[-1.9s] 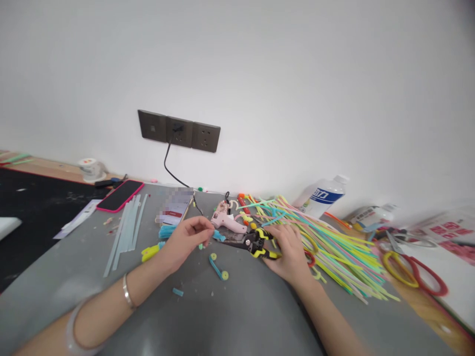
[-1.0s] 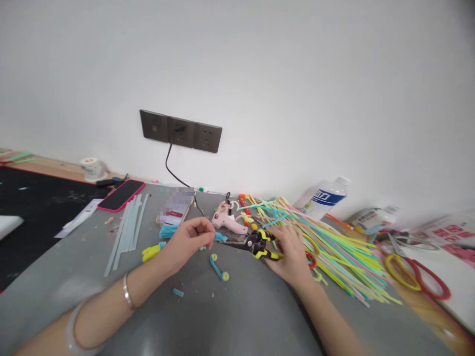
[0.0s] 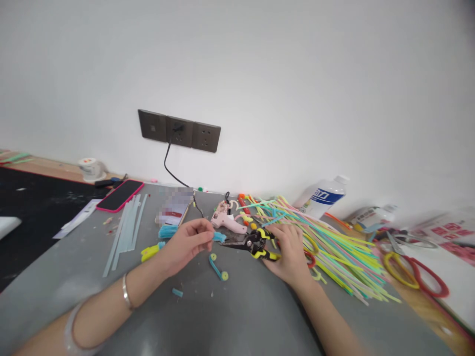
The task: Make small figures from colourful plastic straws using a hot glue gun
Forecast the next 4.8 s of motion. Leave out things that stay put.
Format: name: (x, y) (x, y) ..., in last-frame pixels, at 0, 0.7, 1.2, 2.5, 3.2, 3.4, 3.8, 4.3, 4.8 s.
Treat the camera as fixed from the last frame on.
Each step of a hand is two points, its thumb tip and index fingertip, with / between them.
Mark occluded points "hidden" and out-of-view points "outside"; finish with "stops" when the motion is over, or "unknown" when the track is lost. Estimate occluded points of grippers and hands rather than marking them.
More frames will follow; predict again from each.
black and yellow pliers: (255, 243) (256, 243) (258, 241) (272, 239) (260, 250) (260, 250) (275, 235) (265, 243) (262, 245)
small blue pipe-cleaner loop: (219, 237) (219, 238) (219, 234) (243, 232) (223, 252) (221, 251) (247, 220) (229, 237) (227, 240)
left hand: (216, 233)/(211, 236) (217, 235)/(211, 237) (213, 224)/(214, 233) (206, 218)/(210, 234) (202, 215)/(206, 229) (201, 214)/(205, 228) (195, 211)/(197, 224) (196, 212)/(199, 226) (198, 214)/(200, 228)
right hand: (264, 244)/(263, 229) (265, 242)/(261, 232) (264, 242)/(263, 232) (269, 244)/(273, 232) (265, 252)/(262, 239) (263, 251)/(261, 238) (272, 242)/(277, 228) (266, 247)/(267, 234) (266, 248)/(265, 235)

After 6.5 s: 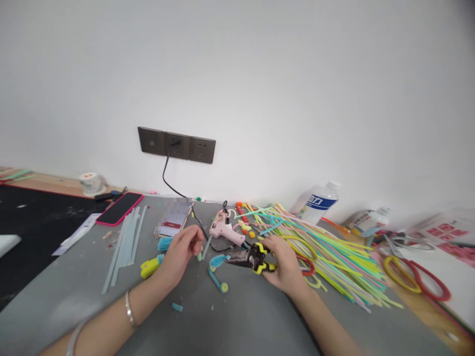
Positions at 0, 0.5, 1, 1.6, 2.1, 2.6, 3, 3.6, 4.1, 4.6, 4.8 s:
small blue pipe-cleaner loop: (217, 261) (215, 258) (218, 254) (216, 256) (217, 252) (220, 249) stops
left hand: (198, 226)/(200, 241) (202, 228)/(203, 245) (201, 228)/(202, 244) (201, 229)/(202, 245) (202, 229)/(203, 246) (202, 229)/(203, 246) (203, 229)/(202, 247) (205, 230)/(206, 246) (218, 245)/(214, 254) (219, 250)/(216, 254) (219, 252)/(215, 256)

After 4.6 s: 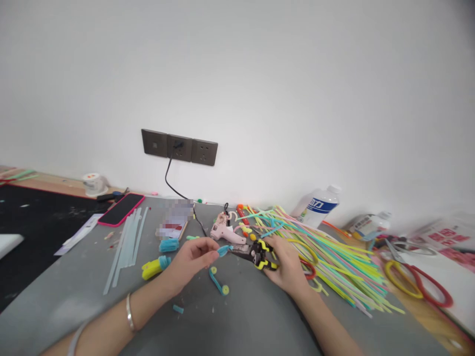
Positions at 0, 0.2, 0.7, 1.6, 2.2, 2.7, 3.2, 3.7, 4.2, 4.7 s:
black and yellow pliers: (258, 254) (258, 254) (261, 254) (270, 248) (267, 251) (279, 290) (274, 288) stops
small blue pipe-cleaner loop: (223, 250) (224, 251) (222, 252) (223, 268) stops
pink hot glue gun: (226, 229) (226, 229) (226, 229) (226, 229) (226, 229) (226, 229) (226, 229) (224, 231) (233, 218) (258, 219)
small green pipe-cleaner piece: hidden hidden hidden hidden hidden (199, 249) (201, 252) (202, 256) (201, 258) (199, 261)
left hand: (221, 251)/(217, 256) (221, 253)/(216, 257) (219, 253)/(214, 259) (220, 264)/(216, 267) (217, 248)/(213, 256) (212, 240)/(203, 254) (212, 245)/(205, 258) (214, 249)/(206, 261) (216, 257)/(215, 264) (211, 251)/(210, 258)
right hand: (265, 256)/(260, 244) (264, 256)/(260, 244) (265, 257)/(263, 243) (270, 252)/(270, 236) (269, 254)/(269, 238) (308, 318)/(285, 283) (289, 315)/(277, 275) (238, 241)/(235, 235) (239, 226)/(236, 218) (261, 221)/(256, 230)

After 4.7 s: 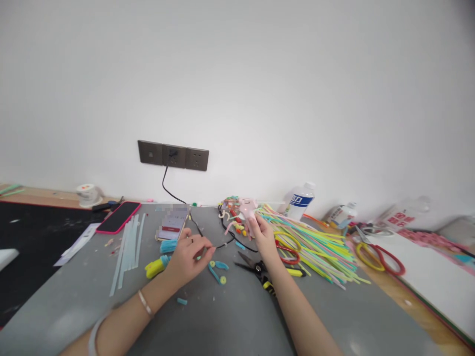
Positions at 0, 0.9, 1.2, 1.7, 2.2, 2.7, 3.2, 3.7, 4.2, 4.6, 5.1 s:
pink hot glue gun: (249, 215) (232, 237) (231, 238) (239, 220) (267, 214) (265, 212) (260, 216) (260, 218) (253, 218) (252, 218) (261, 217)
small green pipe-cleaner piece: (199, 257) (211, 234) (210, 235) (207, 226) (213, 221) hidden hidden hidden hidden hidden (226, 209)
left hand: (210, 246)/(209, 253) (206, 235)/(208, 235) (203, 237)/(205, 241) (198, 230)/(199, 233) (193, 224)/(192, 228) (202, 211)/(204, 212) (244, 233)/(240, 226) (248, 232)/(244, 233) (254, 238)/(248, 242) (256, 238)/(249, 246) (225, 205)/(222, 212)
right hand: (251, 217)/(248, 225) (239, 238)/(232, 239) (238, 239)/(232, 239) (247, 226)/(242, 229) (274, 218)/(267, 228) (273, 218)/(263, 226) (269, 218)/(257, 230) (269, 218)/(256, 232) (262, 220)/(251, 234) (262, 220)/(251, 234) (270, 217)/(257, 230)

